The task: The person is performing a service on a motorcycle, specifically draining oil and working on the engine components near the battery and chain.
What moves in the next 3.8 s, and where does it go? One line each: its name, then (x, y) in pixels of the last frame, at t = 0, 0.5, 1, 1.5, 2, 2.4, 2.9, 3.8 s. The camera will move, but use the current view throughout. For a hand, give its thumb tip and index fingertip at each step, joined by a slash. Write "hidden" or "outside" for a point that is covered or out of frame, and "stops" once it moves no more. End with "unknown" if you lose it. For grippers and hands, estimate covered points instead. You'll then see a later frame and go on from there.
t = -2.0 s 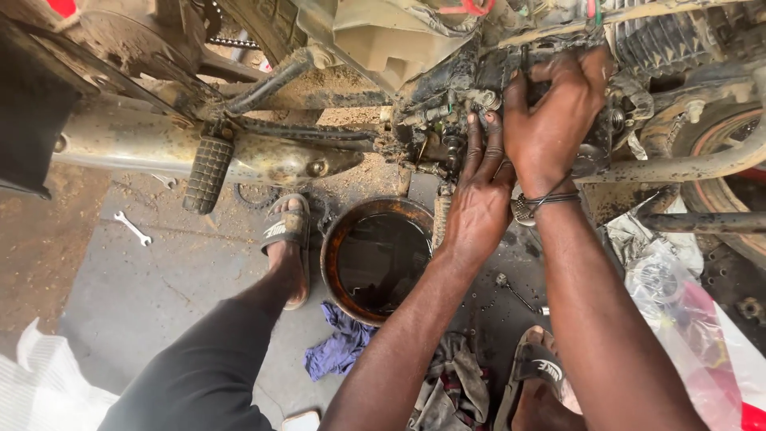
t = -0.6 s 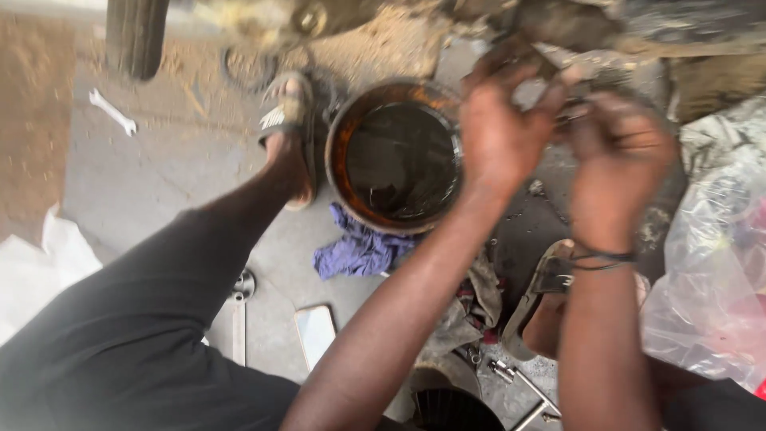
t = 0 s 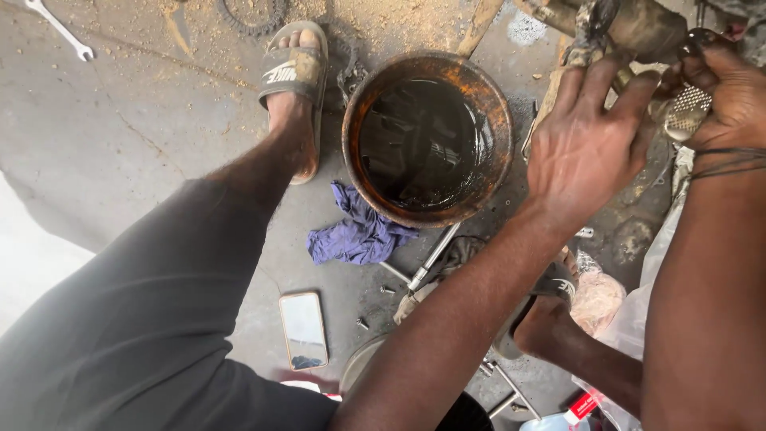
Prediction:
dirty grey rag: (445, 271) (445, 271) (445, 271) (485, 286) (524, 302) (758, 373) outside (402, 343)
left hand: (646, 122)/(651, 78) (632, 129)/(646, 80) (630, 136)/(648, 89) (641, 135)/(647, 95) (689, 135)/(669, 105) (646, 225)/(606, 185) (712, 157)/(617, 164) (695, 360)/(650, 271)
right hand: (706, 45)/(705, 40) (705, 39)/(694, 44) (689, 38)/(675, 52) (671, 80)/(663, 81) (442, 272)/(465, 243) (579, 233)/(583, 214) (639, 264)/(748, 229) (346, 242)/(349, 225)

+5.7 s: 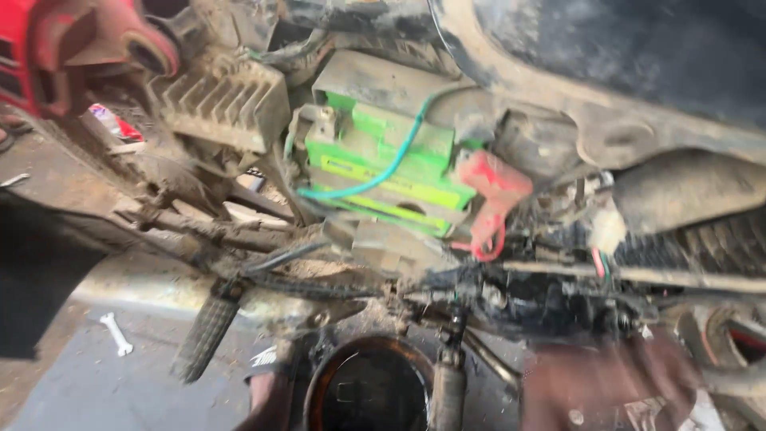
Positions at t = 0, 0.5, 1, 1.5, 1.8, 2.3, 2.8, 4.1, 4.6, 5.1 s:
purple cloth: hidden hidden hidden (493, 338) (496, 358) (505, 334) (481, 307) (521, 279) hidden hidden
right hand: (619, 311)/(648, 296) (619, 374)/(619, 363) (593, 348)/(580, 333) outside/(760, 382) (760, 392)/(760, 398) outside (674, 397)/(673, 405) (550, 427)/(554, 419) outside outside

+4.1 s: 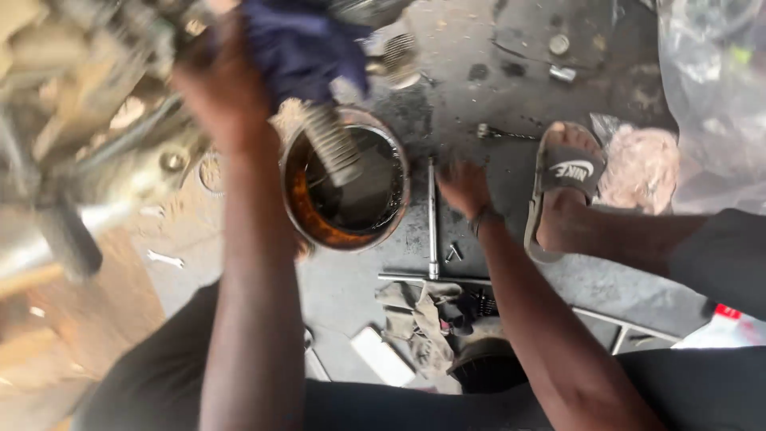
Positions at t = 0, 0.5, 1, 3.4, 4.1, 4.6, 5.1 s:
purple cloth: (302, 50) hidden hidden (153, 192) (208, 252) (244, 215) (212, 222)
T-handle socket wrench: (433, 221) (413, 236) hidden hidden hidden hidden hidden
right hand: (434, 174)/(436, 165) (436, 234)/(424, 227) (399, 270)/(396, 257) (432, 225)/(422, 202) (172, 156)/(185, 140) unknown

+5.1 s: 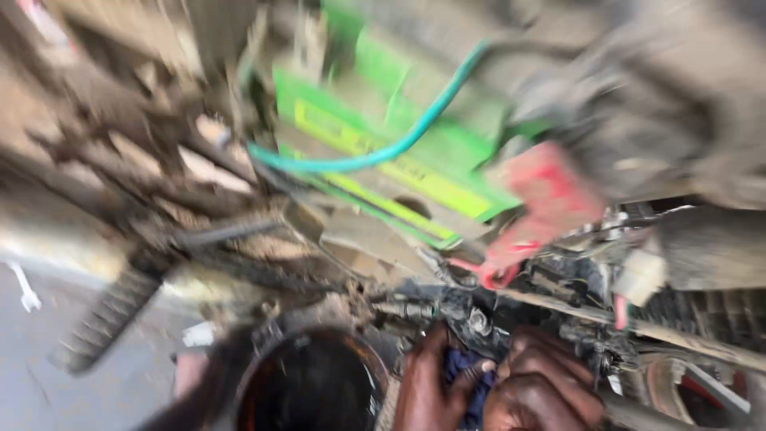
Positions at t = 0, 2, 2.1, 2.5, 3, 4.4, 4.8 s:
purple cloth: (468, 377) (488, 400) (479, 396) outside outside outside outside
left hand: (495, 371)/(470, 347) (473, 375)/(461, 361) (467, 366)/(452, 341) (519, 406)/(501, 380) (496, 419)/(453, 394) outside outside

